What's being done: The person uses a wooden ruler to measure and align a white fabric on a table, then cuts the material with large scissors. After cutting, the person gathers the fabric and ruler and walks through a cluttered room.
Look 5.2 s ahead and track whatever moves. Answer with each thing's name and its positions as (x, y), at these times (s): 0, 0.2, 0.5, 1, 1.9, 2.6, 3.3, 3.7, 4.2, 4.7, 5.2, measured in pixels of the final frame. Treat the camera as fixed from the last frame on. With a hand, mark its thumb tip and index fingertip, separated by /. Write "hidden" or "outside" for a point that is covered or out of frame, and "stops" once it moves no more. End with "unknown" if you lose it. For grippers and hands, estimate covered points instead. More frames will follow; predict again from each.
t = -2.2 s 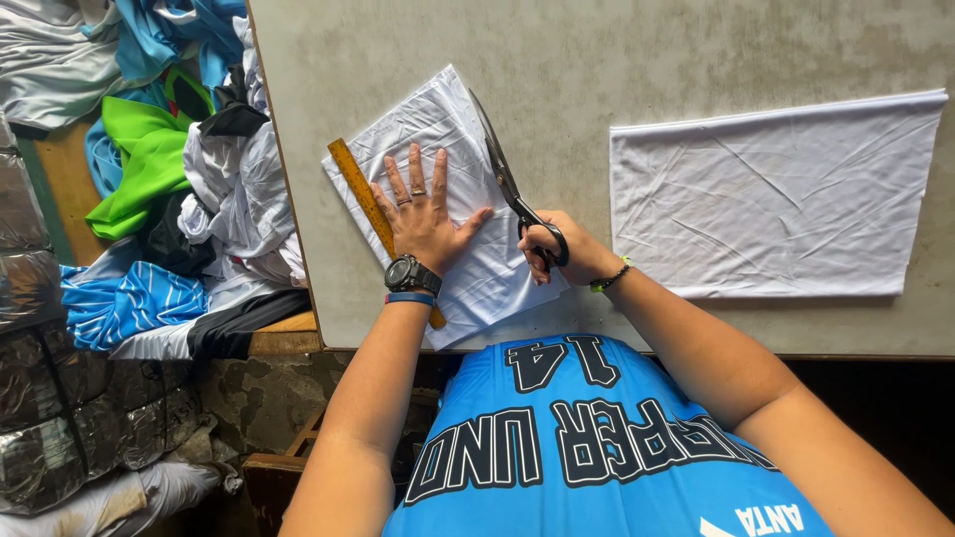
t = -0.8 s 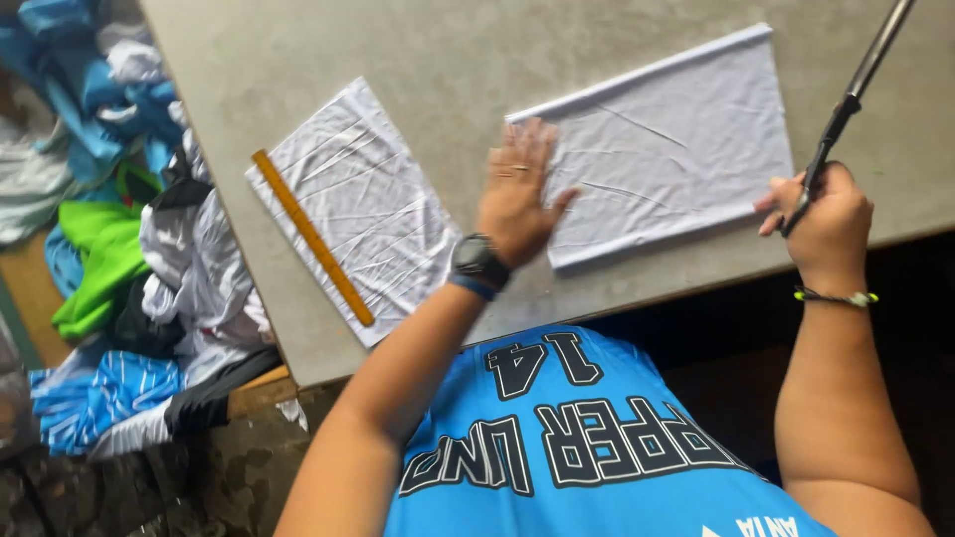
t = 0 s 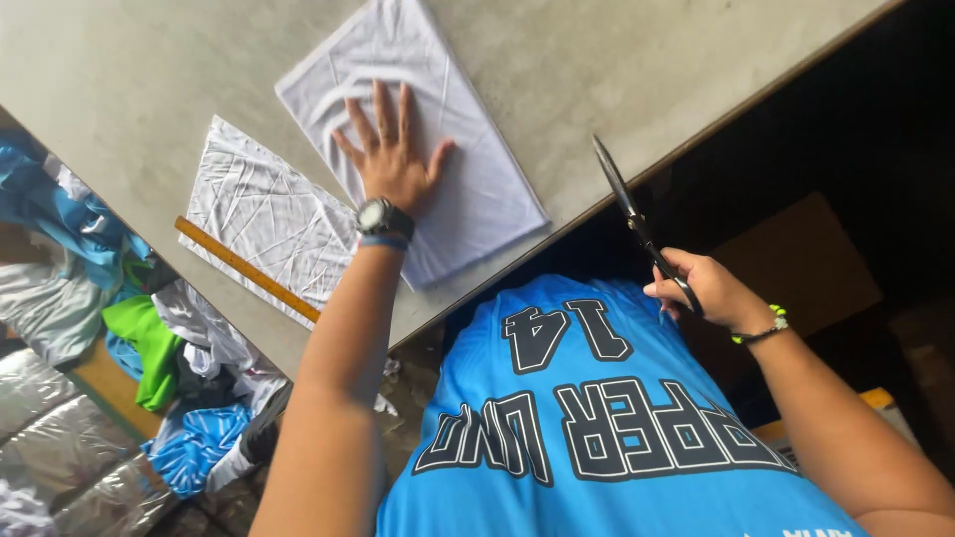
large black-handled scissors: (639, 227) (615, 266) (572, 282) (556, 282) (547, 252) (537, 237) (519, 216) (504, 208) (510, 201) (507, 195) (476, 189)
larger folded white fabric: (413, 142) (412, 129) (409, 144) (413, 156) (400, 138) (394, 139) (378, 126) stops
left hand: (451, 141)/(403, 86) (444, 118)/(392, 57) (492, 209)/(497, 195) (507, 195)/(509, 194) (483, 201)/(456, 166) (491, 208)/(455, 167) (490, 211)/(457, 169) (491, 212)/(455, 170) (491, 213)/(454, 171) (492, 213)/(455, 170) (484, 212)/(444, 173)
right hand: (646, 290)/(665, 292) (627, 327)/(640, 324) (581, 340)/(589, 337) (565, 336)/(567, 335) (564, 312)/(566, 312) (559, 298)/(548, 295) (534, 276)/(532, 282) (524, 266)/(520, 272) (527, 256)/(520, 262) (523, 253)/(527, 258) (492, 249)/(504, 263)

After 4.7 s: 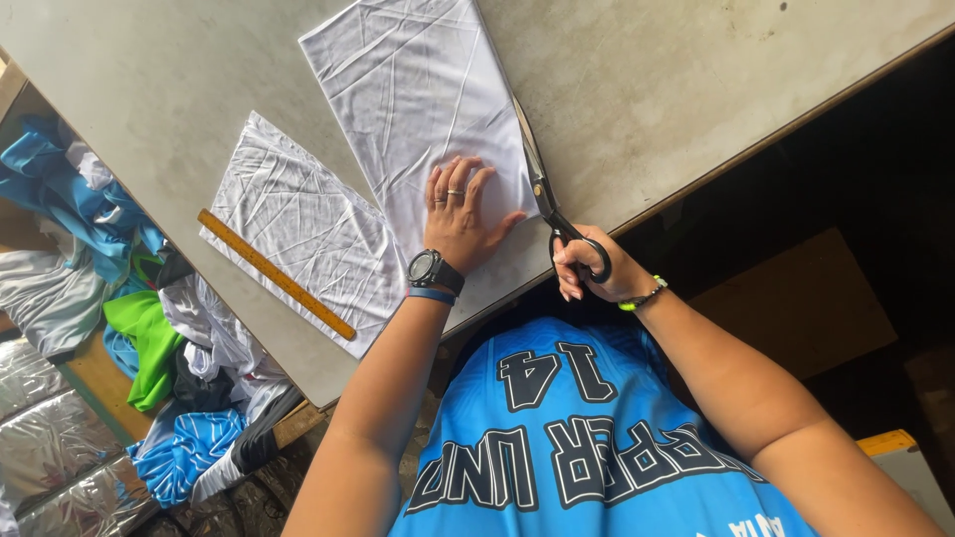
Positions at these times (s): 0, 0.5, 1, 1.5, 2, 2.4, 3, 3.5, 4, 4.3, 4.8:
large black-handled scissors: (545, 197) (520, 186) (532, 172) (526, 146) (519, 115) (507, 109) (488, 70) (480, 42) outside (615, 183) (597, 290)
left hand: (526, 216)/(492, 170) (519, 214)/(481, 172) (517, 220)/(481, 175) (515, 221)/(478, 178) (516, 220)/(481, 179) (519, 217)/(487, 173) (520, 215)/(487, 171) (516, 217)/(483, 173) (518, 218)/(487, 174) (536, 201)/(511, 190) (540, 185)/(517, 189)
right hand: (558, 256)/(561, 262) (532, 247)/(542, 264) (552, 230)/(556, 242) (541, 196)/(553, 213) (544, 174)/(536, 185) (524, 168)/(524, 184) (501, 124)/(504, 148) (493, 85)/(501, 113) (512, 43)/(525, 71) (620, 244)/(630, 257) (609, 351)/(615, 354)

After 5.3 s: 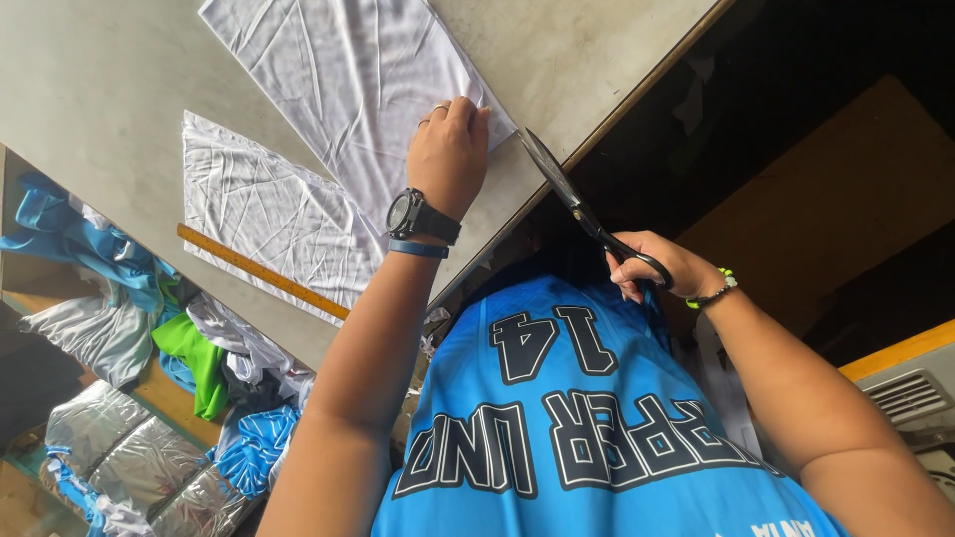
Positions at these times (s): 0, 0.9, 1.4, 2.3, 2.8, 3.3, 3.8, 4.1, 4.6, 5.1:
large black-handled scissors: (588, 219) (583, 212) (557, 199) (562, 196) (551, 195) (558, 199) (567, 198) (571, 195) (550, 172) (514, 119)
left hand: (484, 114)/(469, 122) (497, 126)/(473, 126) (493, 138)/(473, 127) (491, 149)/(477, 125) (498, 154)/(483, 136) (478, 132)/(501, 159) (501, 128)/(506, 149) (507, 133)/(512, 154) (512, 139)/(513, 162) (518, 140)/(513, 167)
right hand: (611, 280)/(618, 280) (609, 273)/(615, 274) (584, 262)/(581, 262) (592, 261)/(582, 259) (577, 257)/(568, 255) (591, 268)/(579, 265) (612, 261)/(596, 263) (615, 258)/(608, 262) (582, 232)/(584, 242) (546, 185)/(549, 199)

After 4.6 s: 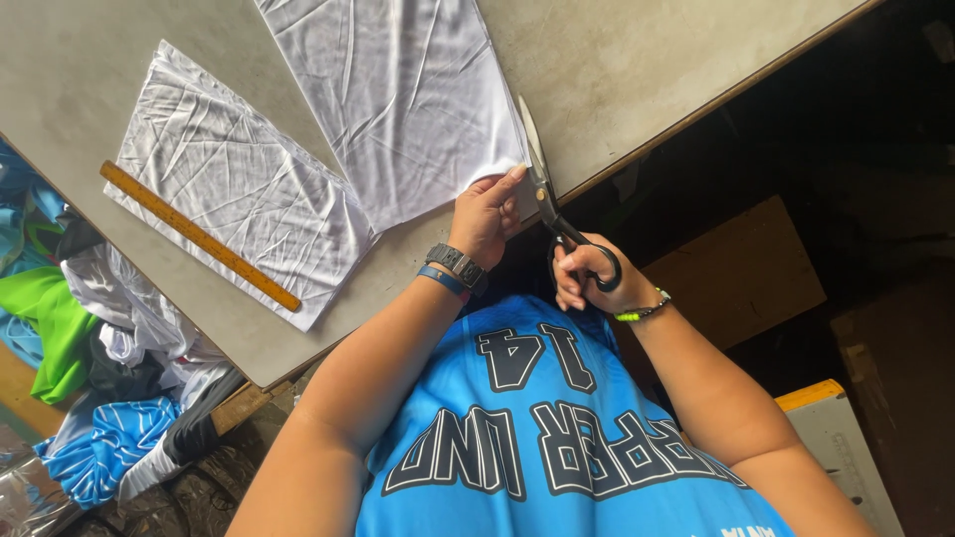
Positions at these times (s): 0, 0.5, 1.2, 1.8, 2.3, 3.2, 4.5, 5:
large black-handled scissors: (546, 204) (551, 132) outside outside outside outside (265, 161) (265, 161)
larger folded white fabric: (400, 82) (392, 69) (399, 46) (396, 49) (391, 61) (403, 57) (430, 32) (87, 159)
left hand: (523, 167)/(518, 187) (525, 169)/(514, 191) (518, 181)/(512, 192) (517, 180)/(509, 196) (516, 183)/(510, 199) (524, 178)/(517, 196) (413, 135)/(398, 127) outside
right hand: (565, 264)/(563, 273) (548, 215)/(546, 228) (518, 130)/(516, 145) (525, 118)/(526, 142) (525, 117)/(533, 146) (490, 21)/(488, 41) (443, 91)/(442, 59) outside

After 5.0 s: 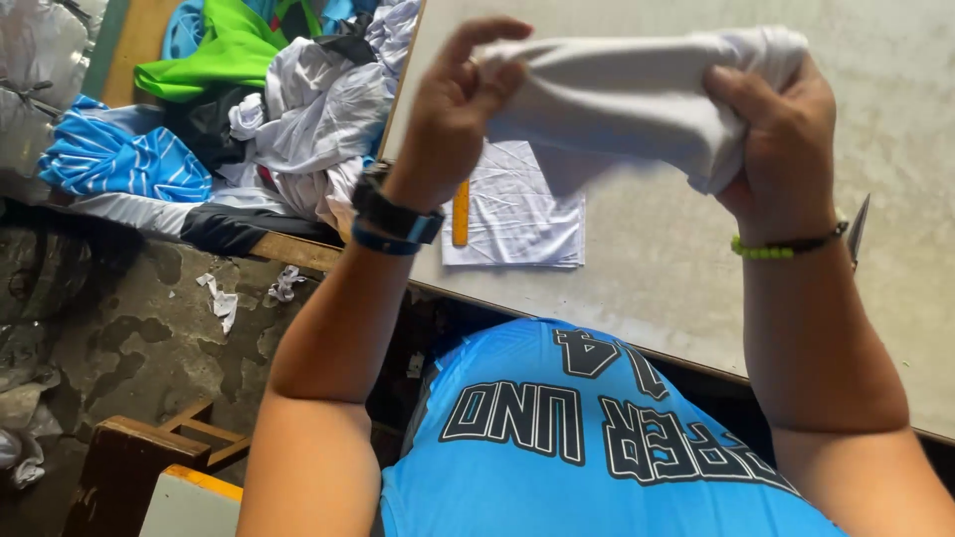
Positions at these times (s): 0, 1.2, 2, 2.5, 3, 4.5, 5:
large black-handled scissors: (858, 236) (797, 257) (614, 196) hidden hidden outside outside
wooden ruler: (461, 209) (459, 165) outside outside outside outside outside
larger folded white fabric: (634, 101) (529, 153) (525, 146) hidden hidden outside outside
smaller wrinkled white fabric: (518, 206) (518, 206) (547, 163) hidden hidden outside outside
left hand: (518, 72)/(524, 35) (460, 200)/(455, 187) (73, 260)/(66, 251) outside (29, 476)/(36, 484) outside outside
right hand: (717, 74)/(741, 55) (774, 272)/(770, 263) (571, 198)/(559, 159) unknown

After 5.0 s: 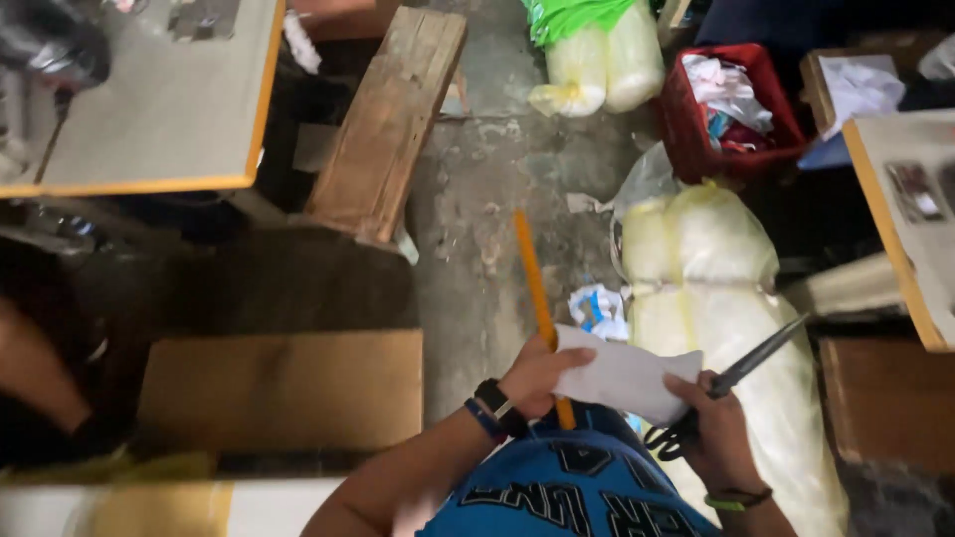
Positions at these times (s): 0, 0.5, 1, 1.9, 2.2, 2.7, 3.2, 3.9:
large black-handled scissors: (722, 385) outside outside outside outside outside outside outside
wooden ruler: (543, 318) outside outside outside outside outside outside outside
larger folded white fabric: (627, 376) outside outside outside outside outside outside outside
smaller wrinkled white fabric: (624, 383) (552, 30) outside outside outside outside outside outside
left hand: (592, 353)/(586, 347) (527, 2)/(517, 12) outside outside outside outside outside outside
right hand: (666, 378)/(706, 401) outside outside outside outside outside outside outside

